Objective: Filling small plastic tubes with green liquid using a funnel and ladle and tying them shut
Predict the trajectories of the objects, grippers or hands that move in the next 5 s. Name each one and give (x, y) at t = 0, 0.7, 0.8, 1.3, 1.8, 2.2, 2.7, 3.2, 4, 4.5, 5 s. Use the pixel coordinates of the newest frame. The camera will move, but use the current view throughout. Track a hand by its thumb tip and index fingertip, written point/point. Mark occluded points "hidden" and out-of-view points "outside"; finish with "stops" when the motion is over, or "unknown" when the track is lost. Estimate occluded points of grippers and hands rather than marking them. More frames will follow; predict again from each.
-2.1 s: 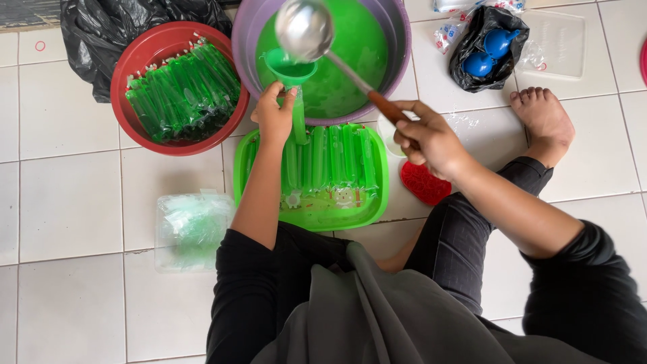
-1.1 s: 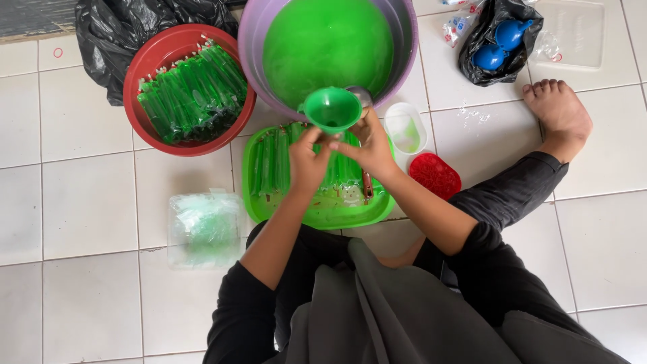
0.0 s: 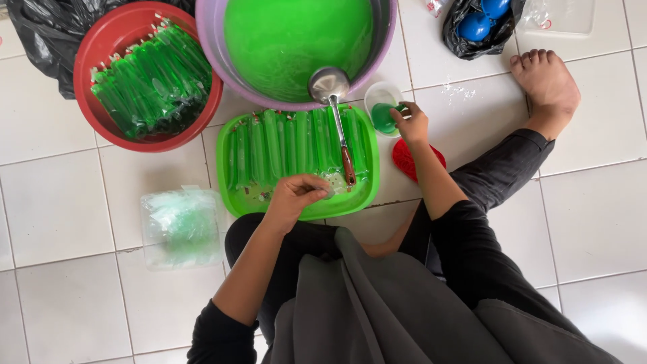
plastic tube of green liquid: (332, 186) (334, 197) (336, 200) (337, 208) (351, 209) (354, 222) (353, 229) (353, 227) (339, 214) (325, 314) (324, 283)
red rubber band: hidden hidden hidden (406, 160) (358, 194) (357, 205) (355, 218) (353, 219) (359, 234) (364, 245) (390, 216)
left hand: (328, 194)/(326, 184) (332, 199)/(330, 185) (334, 201)/(332, 189) (339, 202)/(332, 202) (357, 219)/(356, 207) (359, 226)/(357, 214) (359, 247)/(357, 243) (349, 235)/(349, 231) (334, 195)/(334, 193) (357, 255)/(356, 252) (372, 229)/(376, 228)
right hand: (394, 111)/(402, 105) (412, 151)/(413, 149) (412, 150)/(415, 148) (405, 157)/(404, 154) (352, 200)/(357, 199) (353, 212)/(357, 209) (355, 221)/(357, 216) (357, 216)/(356, 215) (405, 253)/(406, 255) (391, 252)/(402, 240) (411, 222)/(421, 210)

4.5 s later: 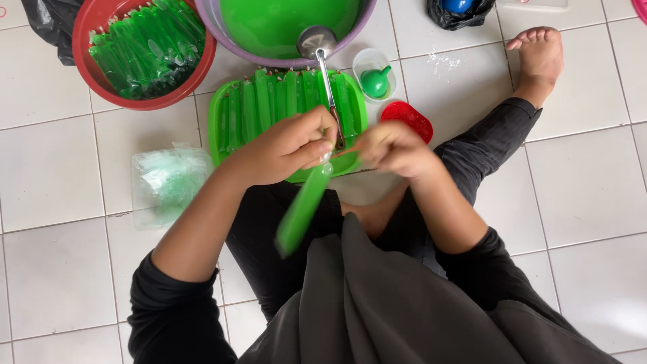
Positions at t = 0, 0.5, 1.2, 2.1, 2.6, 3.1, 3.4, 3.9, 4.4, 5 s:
plastic tube of green liquid: (304, 208) (304, 185) (438, 114) (385, 111) (382, 167) (335, 186) (336, 181) (342, 175) (322, 156) (319, 148)
red rubber band: (344, 152) (371, 133) hidden (357, 121) (363, 152) (352, 147) (346, 142) (337, 155) hidden hidden
left hand: (335, 147)/(334, 148) (350, 129)/(354, 128) (359, 113)/(361, 110) (334, 139)/(332, 141) (354, 163)/(356, 165) (352, 153)/(349, 155) (332, 151)/(331, 153) (334, 149)/(324, 157) (311, 159)/(301, 161) (314, 141)/(318, 138)
right hand: (372, 168)/(382, 156) (393, 150)/(403, 137) (323, 204)/(344, 192) (382, 113)/(401, 67) (375, 155)/(403, 69) (339, 164)/(368, 92) (335, 160)/(364, 84) (331, 165)/(335, 105) (325, 147)/(324, 151) (324, 151)/(324, 153)

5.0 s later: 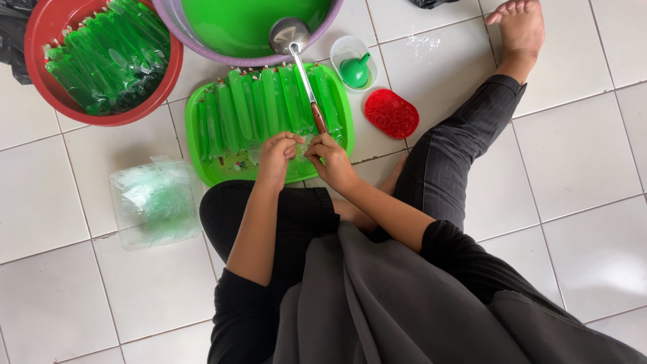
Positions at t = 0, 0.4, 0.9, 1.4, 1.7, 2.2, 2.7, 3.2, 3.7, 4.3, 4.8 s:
plastic tube of green liquid: (302, 151) (304, 150) (313, 151) (313, 151) (319, 152) (314, 156) (312, 155) (313, 155) (315, 153) (308, 151) (315, 156)
left hand: (296, 143)/(300, 141) (297, 145)/(299, 123) (311, 149)/(302, 122) (310, 139)/(309, 125) (324, 149)/(319, 132) (320, 147)/(318, 130) (317, 147)/(313, 125) (315, 144)/(307, 130) (320, 144)/(311, 128) (309, 139)/(301, 131) (318, 146)/(308, 134)
right hand: (308, 153)/(307, 155) (313, 151)/(311, 151) (320, 148)/(316, 146) (319, 147)/(315, 143) (323, 146)/(326, 138) (319, 138)/(313, 139) (318, 148)/(314, 139) (315, 143)/(313, 144) (322, 136)/(322, 138) (311, 144)/(309, 138) (320, 144)/(320, 144)

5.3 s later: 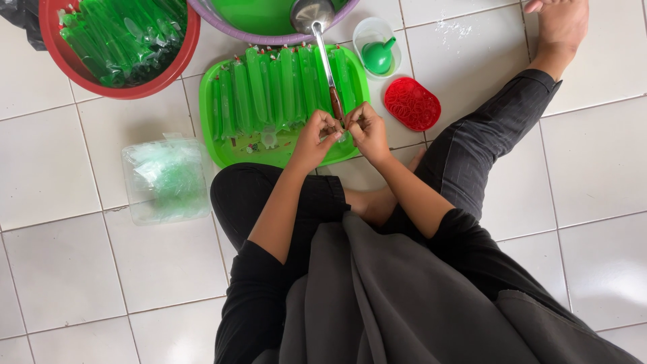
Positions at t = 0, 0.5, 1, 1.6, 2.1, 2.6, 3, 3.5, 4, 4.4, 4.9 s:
plastic tube of green liquid: (342, 139) (329, 134) (341, 137) (346, 141) (325, 133) (335, 134) stops
red rubber band: (345, 128) (346, 121) (351, 125) (366, 136) hidden hidden hidden hidden hidden hidden hidden
left hand: (339, 131)/(333, 124) (329, 128)/(324, 131) (344, 133)/(336, 127) (343, 133)/(349, 135) (315, 135)/(310, 146) (329, 127)/(338, 109) (339, 122)/(340, 111) (337, 127)/(338, 115) (345, 131)/(344, 125) (339, 128)/(336, 132) (338, 136)/(328, 124)
right hand: (352, 121)/(354, 124) (362, 133)/(357, 114) (346, 128)/(356, 100) (340, 140)/(355, 101) (329, 142)/(329, 125) (338, 132)/(350, 130) (340, 133)/(353, 134) (335, 143)/(351, 128) (337, 141)/(343, 127) (335, 142)/(340, 128) (341, 152)/(343, 132)

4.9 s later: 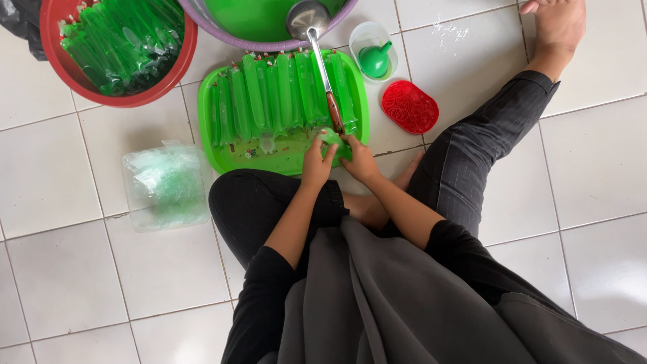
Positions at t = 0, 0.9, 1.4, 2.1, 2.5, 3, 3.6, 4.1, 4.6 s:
green plastic funnel: (374, 61) (374, 61) (374, 61) (374, 61) (374, 61) (374, 61) (374, 61) (373, 64) (359, 3)
plastic tube of green liquid: (335, 142) (301, 92) hidden hidden hidden hidden hidden hidden hidden
clear empty plastic tube: hidden hidden hidden hidden hidden (145, 177) (163, 103) (292, 94) (288, 93)
left hand: (336, 142)/(326, 130) (315, 138)/(318, 101) (315, 135)/(318, 115) (202, 192)/(179, 182) (187, 196)/(173, 187) (156, 182)/(135, 182) (170, 102)/(165, 105) (287, 96)/(297, 101) (286, 93)/(289, 93)
right hand: (339, 157)/(341, 137) (331, 158)/(324, 145) (347, 143)/(340, 133) (380, 100)/(376, 96) (418, 90)/(411, 85) unknown

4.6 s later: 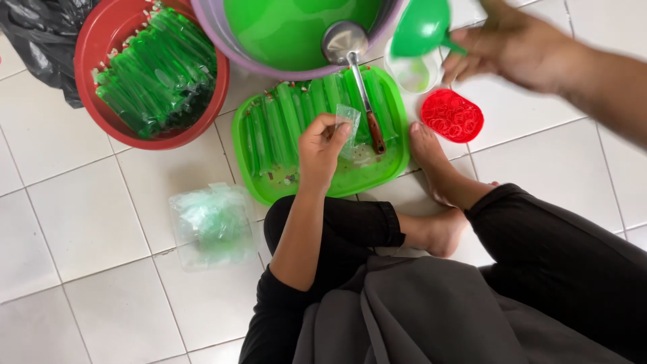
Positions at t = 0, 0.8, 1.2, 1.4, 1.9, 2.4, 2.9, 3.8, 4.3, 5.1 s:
metal ladle with wooden handle: (360, 85) (360, 85) (360, 85) (360, 85) (360, 85) (360, 85) (360, 85) (356, 87) (360, 55) (380, 27)
green plastic funnel: (423, 28) (411, 111) (395, 130) (385, 141) (422, 209) (310, 244) (273, 111) (265, 84) (272, 65) (294, 70)
clear empty plastic tube: (348, 127) (371, 175) (370, 178) (368, 185) (367, 224) (367, 275) (352, 162) (313, 113) (314, 103) (320, 106)
left hand: (347, 128)/(348, 126) (367, 171)/(371, 171) (370, 169)/(373, 166) (374, 174)/(372, 169) (419, 212)/(411, 200) (346, 267)/(326, 250) (310, 138)/(301, 139) (285, 101)/(279, 97) (284, 84)/(280, 79) (295, 93)/(290, 90)
right hand: (449, 40)/(445, 41) (409, 149)/(432, 84) (390, 166)/(397, 115) (396, 163)/(400, 140) (439, 209)/(433, 168) (443, 224)/(423, 180) (438, 152)/(419, 120) (384, 153)/(364, 128) (360, 128)/(359, 76) (402, 21)/(409, 16)

